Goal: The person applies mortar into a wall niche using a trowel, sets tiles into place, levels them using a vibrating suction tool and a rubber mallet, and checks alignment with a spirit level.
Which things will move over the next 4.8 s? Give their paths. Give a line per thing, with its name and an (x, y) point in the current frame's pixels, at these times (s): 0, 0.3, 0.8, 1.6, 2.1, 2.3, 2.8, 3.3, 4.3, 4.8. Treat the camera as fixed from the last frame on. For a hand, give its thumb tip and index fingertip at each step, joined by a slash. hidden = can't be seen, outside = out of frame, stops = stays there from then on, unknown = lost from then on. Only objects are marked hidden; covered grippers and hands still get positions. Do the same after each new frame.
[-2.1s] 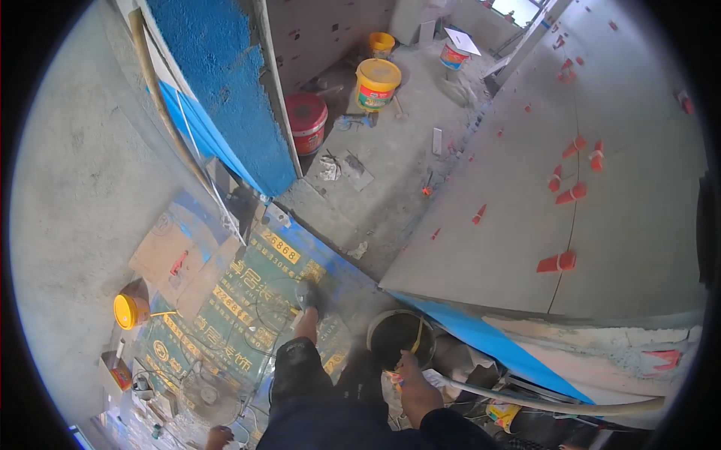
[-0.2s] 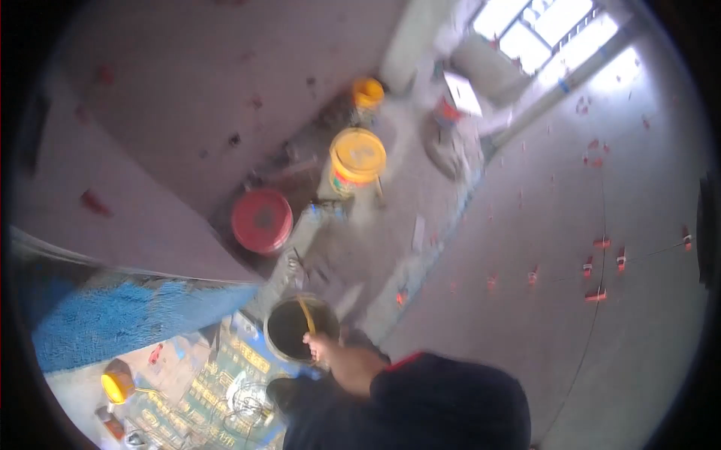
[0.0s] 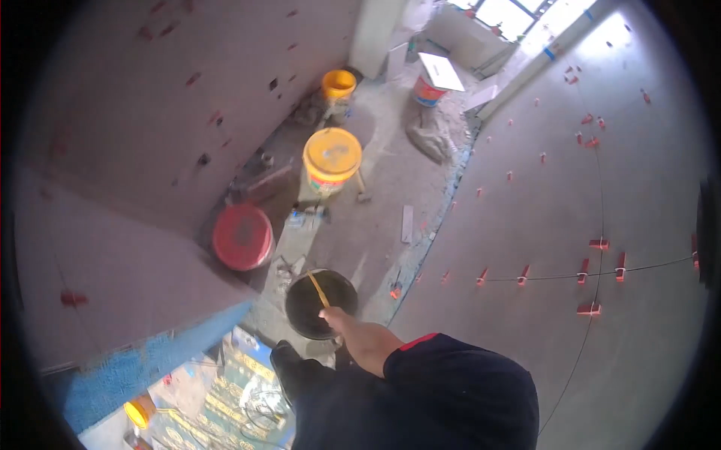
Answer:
yellow-handled mortar bucket: (321, 304) (372, 245) (406, 213) (411, 220) (415, 212) (424, 211) (453, 154) (485, 107) (477, 111) (475, 110)
red and blue printed bucket: (429, 90) (429, 90) (429, 90) (429, 90) (429, 90) (429, 90) hidden hidden (423, 82) (412, 65)
small dark scraper: hidden hidden hidden (382, 61) hidden hidden hidden (364, 38) hidden hidden
right hand: (320, 315)/(325, 319) (370, 263)/(374, 265) (406, 235)/(407, 239) (403, 226)/(399, 229) (410, 220)/(407, 214) (413, 206)/(408, 208) (460, 167)/(458, 167) (490, 119)/(490, 118) stops

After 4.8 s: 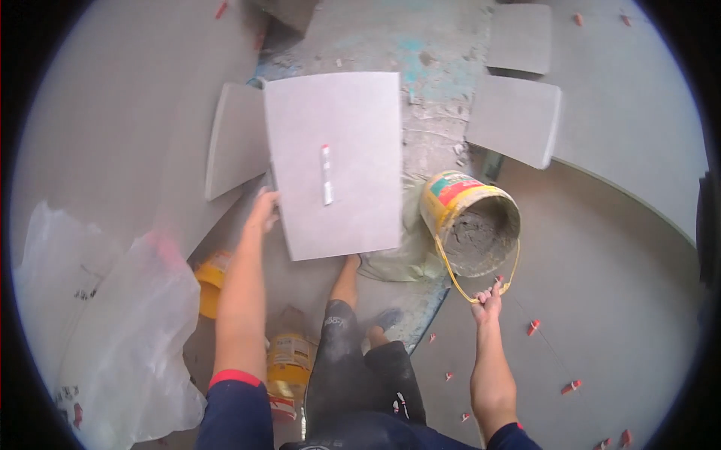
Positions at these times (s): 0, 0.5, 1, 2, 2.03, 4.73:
yellow-handled mortar bucket: (472, 224) (475, 225) (479, 220) (506, 187) (508, 182) outside
light grey rectangular tile: (336, 163) (325, 166) (315, 156) stops
red and blue printed bucket: (272, 186) (259, 191) (373, 167) stops
white marker with red cap: (327, 174) (302, 181) (294, 185) stops
left hand: (282, 195)/(274, 186) (262, 211)/(261, 198) (280, 323)/(283, 321) unknown
right hand: (502, 283)/(495, 288) (505, 273)/(499, 281) (506, 251)/(501, 259) (523, 222)/(524, 230) (525, 218)/(528, 227) (529, 9)/(526, 15)

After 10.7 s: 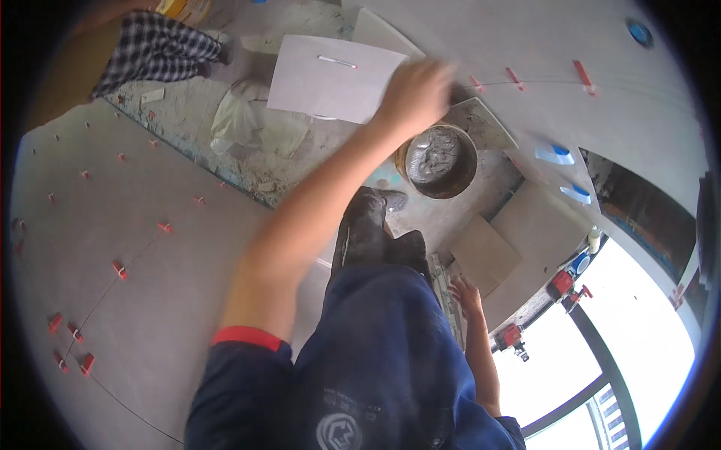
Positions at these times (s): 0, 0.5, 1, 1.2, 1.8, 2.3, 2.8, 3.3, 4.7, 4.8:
green-handled trowel: hidden hidden (482, 372) (482, 372) (473, 368) (512, 364) (484, 201) (442, 165) (562, 236) (594, 229)
left hand: (445, 97)/(449, 82) (301, 251)/(301, 249) (337, 198)/(337, 199) (314, 179)/(309, 179) (471, 254)/(459, 246) (382, 243)/(370, 240) (406, 254)/(395, 254) (403, 255)/(399, 263) (415, 242)/(404, 239) (414, 241)/(403, 238)
right hand: (457, 280)/(454, 277) (452, 286)/(449, 283) (449, 305)/(448, 301) (459, 318)/(457, 319) (468, 373)/(470, 372) (505, 369)/(501, 378) (489, 217)/(493, 219) (443, 172)/(449, 176) (549, 258)/(541, 258) (574, 255)/(569, 250)

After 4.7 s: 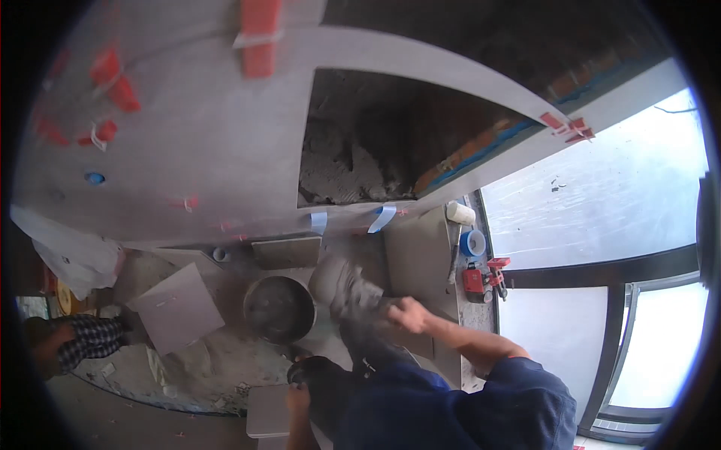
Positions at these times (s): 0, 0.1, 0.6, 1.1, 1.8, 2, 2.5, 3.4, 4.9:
green-handled trowel: (358, 294) (376, 252) (384, 155) (372, 263) (292, 301) (290, 309) (288, 319) (401, 216) (307, 329)
left hand: (303, 383)/(298, 385) (302, 383)/(297, 385) (310, 381)/(308, 386) (319, 385)/(317, 390) (319, 405)/(319, 411) (315, 408)/(315, 414) (320, 404)/(319, 410) (317, 368)/(315, 377) (306, 405)/(310, 410)
right hand: (385, 313)/(388, 315) (401, 286)/(402, 283) (378, 162)/(388, 161) (378, 298)/(388, 292) (307, 305)/(311, 300) (303, 312)/(312, 305) (305, 316)/(314, 307) (429, 259)/(427, 263) (303, 347)/(315, 352)

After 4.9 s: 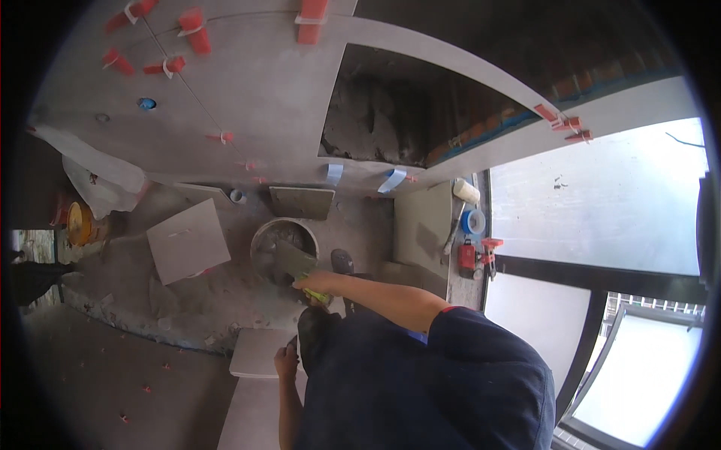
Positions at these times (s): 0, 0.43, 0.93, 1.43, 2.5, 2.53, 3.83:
green-handled trowel: (301, 268) (300, 268) (295, 252) (296, 261) (351, 247) (360, 238) (305, 271)
left hand: (289, 347)/(292, 354) (290, 362)/(291, 369) (326, 342)/(324, 348) (327, 345)/(325, 354) (308, 333)/(302, 337) (305, 333)/(299, 336) (313, 348)/(308, 349)
right hand: (295, 287)/(305, 293) (318, 288)/(321, 284) (300, 264)/(308, 259) (298, 269)/(305, 268) (366, 269)/(361, 282) (375, 265)/(365, 278) (317, 299)/(325, 293)

